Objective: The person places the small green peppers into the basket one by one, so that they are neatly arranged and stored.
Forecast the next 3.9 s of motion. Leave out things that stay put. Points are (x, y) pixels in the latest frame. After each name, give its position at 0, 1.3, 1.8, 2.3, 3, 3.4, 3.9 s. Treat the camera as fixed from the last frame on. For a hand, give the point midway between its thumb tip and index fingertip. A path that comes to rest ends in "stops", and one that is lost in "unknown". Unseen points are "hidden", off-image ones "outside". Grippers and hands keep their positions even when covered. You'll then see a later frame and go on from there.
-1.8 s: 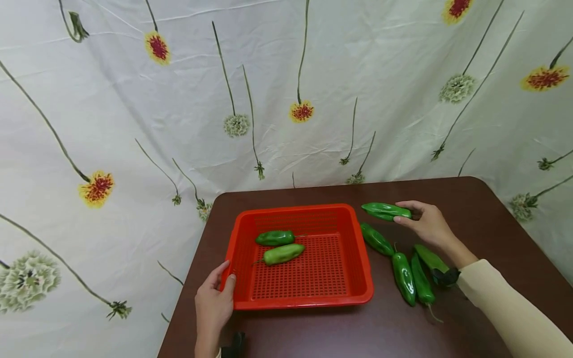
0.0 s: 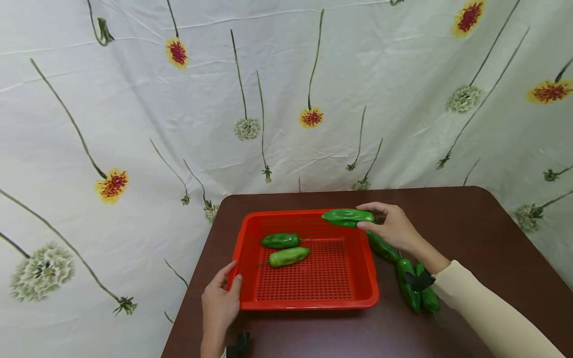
glossy pointed green pepper: (348, 218) (301, 226) (290, 227) (281, 227) (275, 237) (274, 242) (271, 254)
right hand: (346, 217) (300, 225) (289, 227) (279, 227) (270, 234) (269, 241) (267, 252)

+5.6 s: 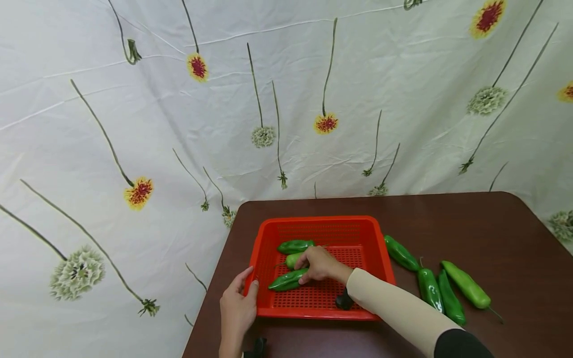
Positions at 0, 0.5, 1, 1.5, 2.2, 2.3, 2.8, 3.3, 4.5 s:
right hand: (285, 275) (285, 276) (286, 273) (289, 263) (298, 242) (301, 238) (318, 221) (341, 210) (380, 230)

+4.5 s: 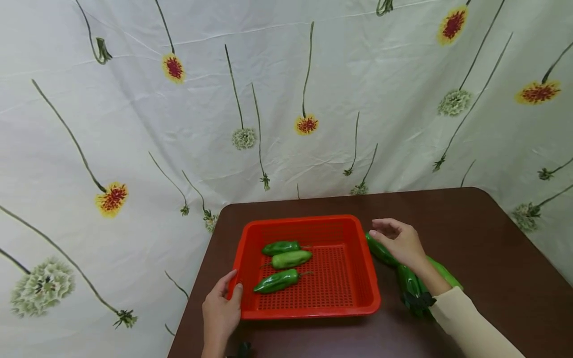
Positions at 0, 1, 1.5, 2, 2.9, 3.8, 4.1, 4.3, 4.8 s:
plump dark green pepper: (381, 250) (381, 250) (381, 249) (380, 248) (382, 246) (381, 230) (381, 225) (378, 221) (370, 215)
right hand: (360, 228) (362, 240) (363, 245) (366, 247) (368, 245) (369, 230) (370, 224) (367, 221) (359, 215)

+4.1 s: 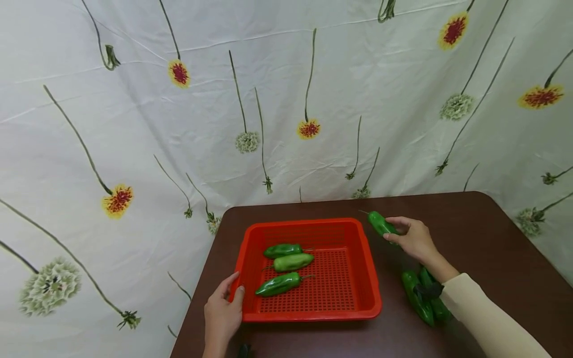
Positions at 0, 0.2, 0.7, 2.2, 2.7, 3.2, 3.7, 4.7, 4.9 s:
plump dark green pepper: (383, 228) (381, 224) (372, 218) (304, 222) (286, 242) (282, 259) (282, 278) (285, 293) (286, 294)
right hand: (372, 227) (370, 224) (362, 218) (298, 223) (280, 243) (273, 260) (273, 276) (274, 290) (276, 292)

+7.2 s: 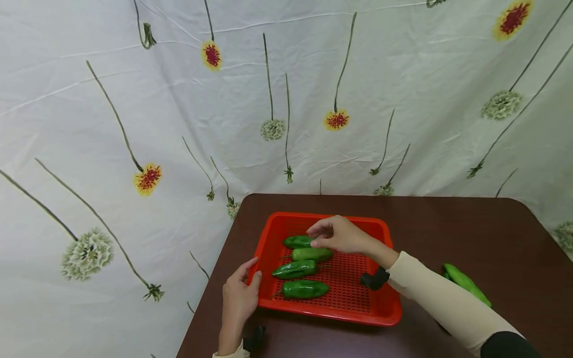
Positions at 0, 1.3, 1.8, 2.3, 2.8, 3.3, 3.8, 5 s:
right hand: (299, 240) (397, 189) (438, 198) (471, 216) (482, 246) (479, 267) (474, 275) (456, 280)

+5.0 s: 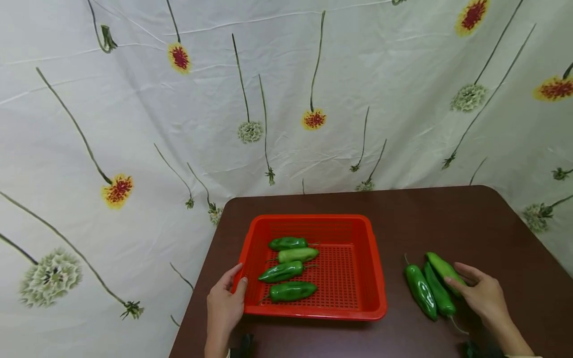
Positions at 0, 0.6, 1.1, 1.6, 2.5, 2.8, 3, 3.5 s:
long light green pepper: (447, 273) (447, 272) (451, 273) (453, 257) (424, 209) (412, 203) (405, 199) (375, 198)
right hand: (437, 269) (436, 270) (440, 269) (443, 255) (416, 208) (403, 203) (395, 199) (365, 198)

